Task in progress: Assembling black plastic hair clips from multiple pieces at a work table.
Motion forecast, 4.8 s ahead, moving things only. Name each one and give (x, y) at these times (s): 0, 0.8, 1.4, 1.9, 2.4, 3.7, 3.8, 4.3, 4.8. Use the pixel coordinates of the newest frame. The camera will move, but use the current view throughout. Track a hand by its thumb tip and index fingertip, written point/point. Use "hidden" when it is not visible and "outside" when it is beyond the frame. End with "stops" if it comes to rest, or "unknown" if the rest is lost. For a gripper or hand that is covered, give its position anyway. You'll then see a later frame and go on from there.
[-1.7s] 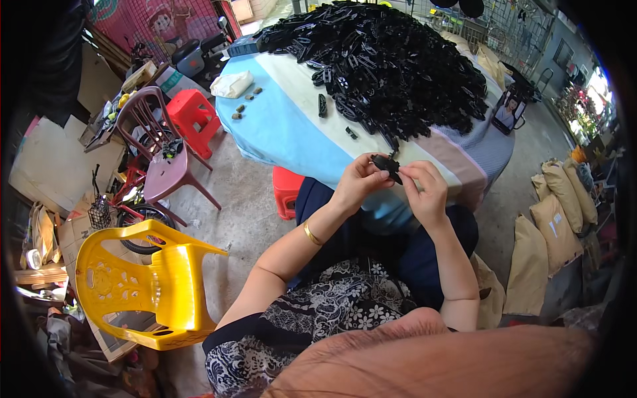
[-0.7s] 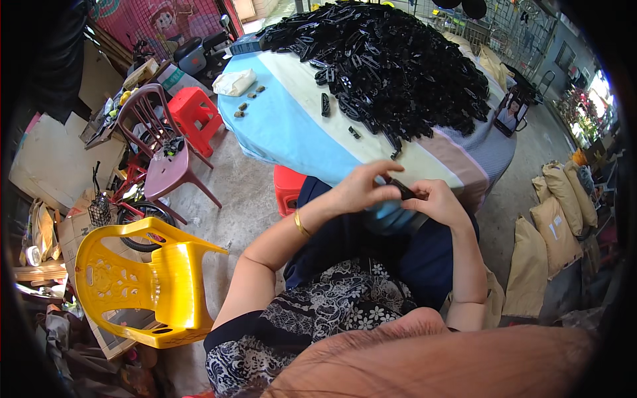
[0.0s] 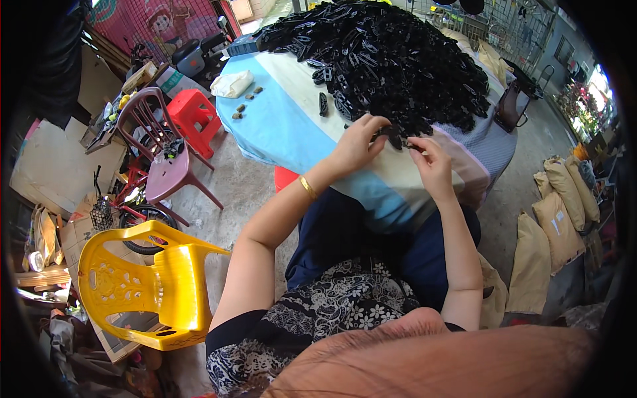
black plastic hair clip: (386, 133) (381, 174) (379, 197) (393, 186) hidden hidden hidden hidden hidden
black plastic hair clip: hidden hidden hidden hidden hidden (386, 98) (395, 100) (407, 131) (402, 165)
left hand: (382, 139)/(386, 123) (386, 182)/(390, 168) (385, 180)/(390, 193) (388, 198)/(397, 179) (408, 175)/(412, 161) (389, 100)/(389, 94) (388, 99)/(389, 92) (405, 139)/(411, 128) (359, 115)/(367, 105)
right hand: (409, 152)/(407, 143) (397, 183)/(398, 176) (401, 198)/(395, 190) (397, 197)/(399, 177) (411, 130)/(407, 121) (400, 103)/(397, 99) (399, 100)/(398, 91) (406, 98)/(401, 92) (402, 108)/(404, 103)

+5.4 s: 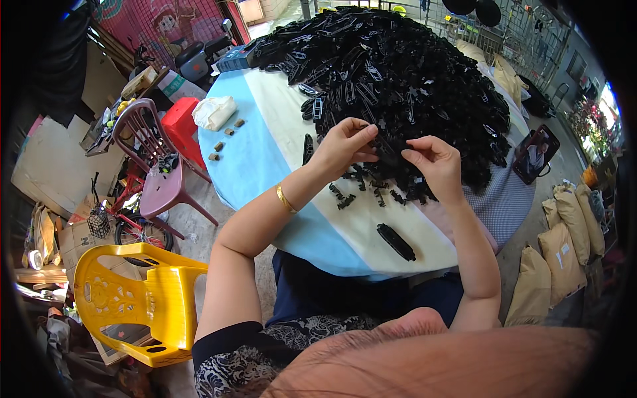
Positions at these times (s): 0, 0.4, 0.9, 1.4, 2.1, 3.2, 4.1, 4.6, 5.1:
black plastic hair clip: (382, 145) (392, 151) (391, 151) (384, 165) (390, 162) (391, 161) (372, 224) (397, 224) (397, 224)
black plastic hair clip: hidden hidden hidden hidden hidden hidden (339, 164) (357, 165) (392, 142)
left hand: (373, 127)/(371, 129) (380, 140)/(387, 140) (386, 154)/(393, 143) (388, 149)/(395, 162) (381, 150)/(395, 158) (384, 172)/(395, 154) (354, 239)/(377, 214) (347, 176)/(354, 161) (393, 156)/(386, 132)
right hand: (403, 152)/(405, 143) (404, 149)/(409, 145) (406, 152)/(411, 148) (399, 167)/(405, 159) (400, 162)/(403, 155) (394, 171)/(393, 152) (383, 178)/(381, 172) (428, 130)/(430, 123) (407, 142)/(415, 133)

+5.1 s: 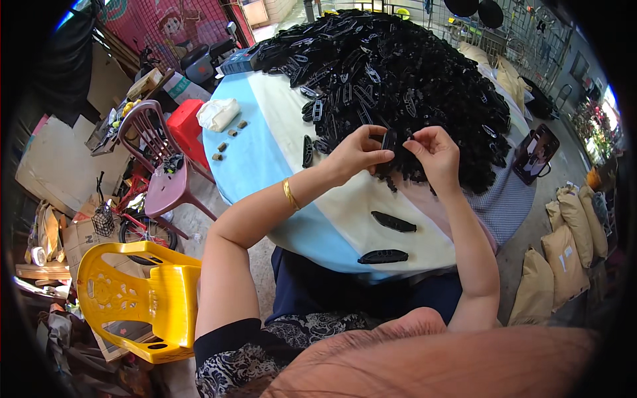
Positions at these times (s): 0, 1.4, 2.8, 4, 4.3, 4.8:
black plastic hair clip: (389, 142) (381, 164) (367, 212) stops
black plastic hair clip: hidden hidden (376, 157) (365, 197) (369, 201) (369, 201)
black plastic hair clip: hidden hidden hidden hidden (322, 132) (376, 150)
left hand: (390, 156)/(384, 133) (377, 179)/(385, 161) (385, 172)/(383, 159) (316, 149)/(302, 129) (319, 152)/(322, 121) (382, 163)/(380, 138)
right hand: (404, 142)/(412, 133) (385, 176)/(386, 161) (396, 162)/(396, 154) (381, 201)/(381, 190) (385, 174)/(387, 164) (399, 151)/(398, 140)

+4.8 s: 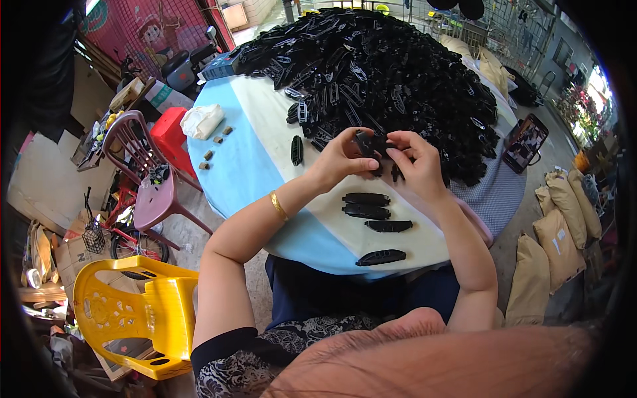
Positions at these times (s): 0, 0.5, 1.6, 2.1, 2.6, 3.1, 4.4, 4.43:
black plastic hair clip: (366, 149) (370, 157) (372, 170) (365, 201) stops
black plastic hair clip: hidden hidden hidden hidden (363, 148) (370, 152) (375, 170) (373, 177)
left hand: (374, 162)/(370, 136) (375, 162)/(368, 148) (369, 181)/(375, 165) (309, 150)/(292, 130) (359, 149)/(361, 135) (366, 155)/(368, 142) (368, 185)/(378, 168) (368, 190)/(379, 173)
right hand: (390, 149)/(389, 138) (384, 156)/(386, 151) (377, 176)/(380, 156) (370, 188)/(369, 176) (387, 152)/(393, 150) (387, 155)/(387, 152) (381, 170)/(386, 159) (384, 167)/(389, 159)

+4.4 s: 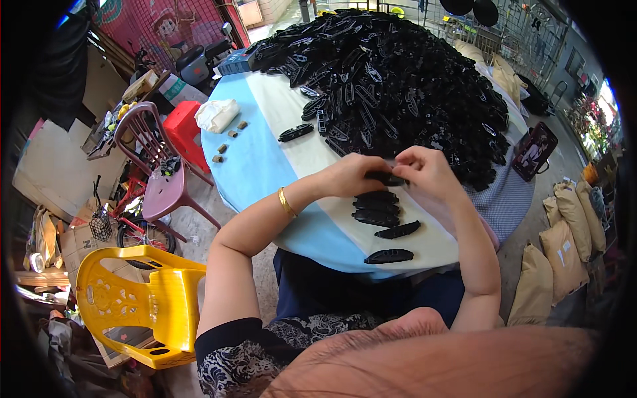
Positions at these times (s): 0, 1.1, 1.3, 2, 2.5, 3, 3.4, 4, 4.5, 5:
black plastic hair clip: (386, 177) (399, 213) stops
black plastic hair clip: (296, 132) (383, 155) (391, 159) (386, 150) (391, 156) (359, 180) (358, 193) stops
left hand: (380, 190)/(391, 174) (381, 146)/(388, 145) (388, 163)/(394, 149) (387, 161)/(390, 145) (388, 162)/(392, 144) (368, 192)/(372, 186) (365, 143)/(377, 136) (377, 142)/(381, 131) (386, 156)/(389, 140) (386, 158)/(390, 140)
right hand: (397, 168)/(402, 160) (402, 155)/(408, 146) (397, 160)/(405, 150) (401, 159)/(401, 156) (393, 167)/(390, 157) (387, 188)/(386, 186) (387, 171)/(389, 163) (398, 153)/(402, 149) (399, 159)/(398, 157) (392, 161)/(390, 152)

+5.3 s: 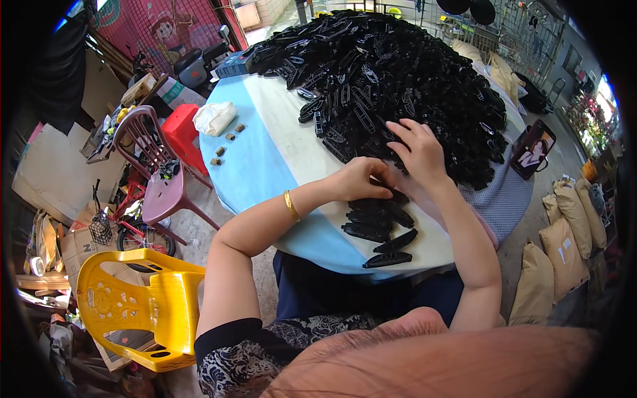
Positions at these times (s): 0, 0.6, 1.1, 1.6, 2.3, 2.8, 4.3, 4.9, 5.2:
black plastic hair clip: hidden (369, 134) (385, 150) (382, 149) (376, 148) (377, 148) (390, 225) stops
black plastic hair clip: hidden hidden hidden hidden hidden hidden (389, 141) (379, 153) (377, 165)
left hand: (387, 191)/(388, 182) (371, 137)/(377, 130) (384, 157)/(388, 131) (386, 158)/(380, 138) (381, 155)/(374, 142) (380, 155)/(378, 139) (383, 143)/(389, 131) (379, 131)/(388, 142) (386, 147)/(389, 162)
right hand: (393, 143)/(393, 124) (394, 146)/(393, 144) (396, 147)/(389, 147) (394, 151)/(393, 143) (394, 157)/(394, 152) (382, 165)/(380, 155) (406, 147)/(408, 143) (400, 159)/(397, 153) (396, 169)/(392, 161)

